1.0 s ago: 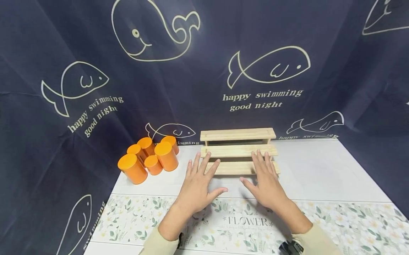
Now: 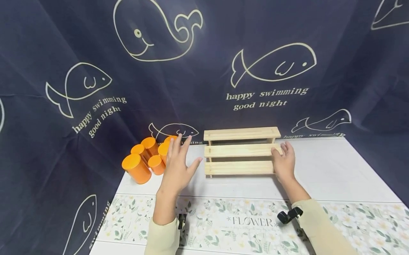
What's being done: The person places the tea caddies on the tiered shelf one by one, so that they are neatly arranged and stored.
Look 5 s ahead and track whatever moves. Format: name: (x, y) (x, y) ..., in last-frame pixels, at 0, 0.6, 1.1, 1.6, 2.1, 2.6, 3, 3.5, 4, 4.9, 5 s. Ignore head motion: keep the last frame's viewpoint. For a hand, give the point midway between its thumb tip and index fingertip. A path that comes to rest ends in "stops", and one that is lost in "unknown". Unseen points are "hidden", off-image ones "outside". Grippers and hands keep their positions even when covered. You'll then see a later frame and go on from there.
tall orange tea caddy: (165, 153) (165, 153) (171, 155) (171, 156) (174, 152) (183, 147) (186, 142) (195, 134) (203, 132) (210, 128) (210, 128)
left hand: (200, 148) (170, 143) (170, 149) (170, 148) (172, 141) (181, 138) (182, 135) (189, 127) (201, 124) (211, 124) (211, 124)

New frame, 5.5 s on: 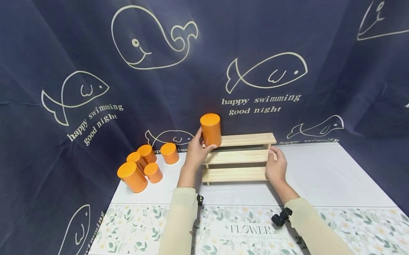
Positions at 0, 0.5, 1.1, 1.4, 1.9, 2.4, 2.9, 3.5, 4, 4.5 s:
left hand: (214, 135) (216, 137) (214, 137) (214, 138) (213, 138) (212, 142) (201, 144) (180, 145) (168, 156) (163, 161)

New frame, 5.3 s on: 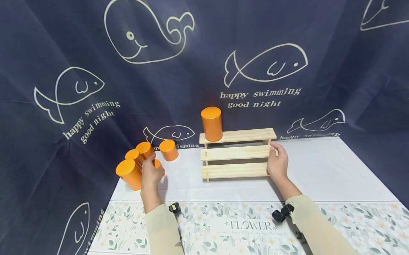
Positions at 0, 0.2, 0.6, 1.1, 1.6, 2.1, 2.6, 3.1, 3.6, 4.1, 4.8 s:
small orange tea caddy: (158, 169) (158, 168) (159, 163) (161, 152) (159, 147) (166, 151) (166, 151) (170, 150) (172, 148) (183, 146) (192, 145)
left hand: (161, 162) (160, 162) (160, 158) (158, 147) (154, 142) (164, 142) (167, 142) (171, 140) (173, 139) (185, 139) (198, 139)

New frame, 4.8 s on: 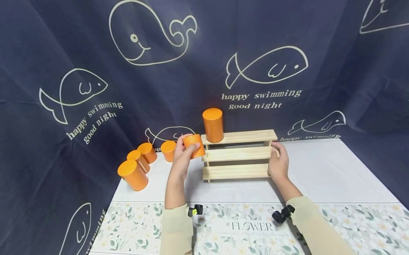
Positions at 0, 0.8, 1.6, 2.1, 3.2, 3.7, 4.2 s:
small orange tea caddy: (194, 146) (209, 148) (219, 149) (225, 149) (234, 145) (236, 142) (237, 137)
left hand: (199, 140) (215, 143) (225, 145) (232, 146) (241, 142) (243, 140) (243, 137)

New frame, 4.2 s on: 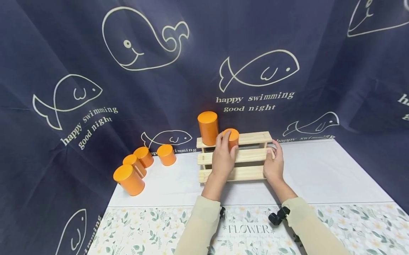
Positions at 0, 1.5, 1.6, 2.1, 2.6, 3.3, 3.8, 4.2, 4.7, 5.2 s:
left hand: (238, 139) (239, 133) (239, 133) (238, 132) (237, 137) (239, 144) (233, 146) (225, 147) (207, 145) (192, 145)

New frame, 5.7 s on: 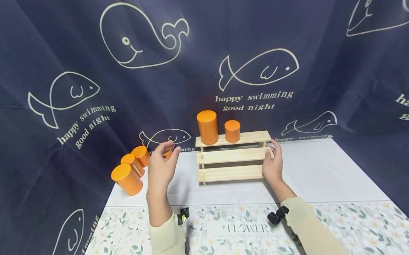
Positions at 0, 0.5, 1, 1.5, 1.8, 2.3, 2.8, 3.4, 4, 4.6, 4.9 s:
tall orange tea caddy: (127, 179) (127, 179) (127, 179) (127, 179) (127, 179) (126, 179) (125, 178) (125, 179) (126, 176) (128, 171) (128, 170)
left hand: (179, 146) (163, 148) (146, 154) (129, 159) (125, 162) (120, 172) (122, 175) (125, 177) (124, 172) (127, 162) (125, 161)

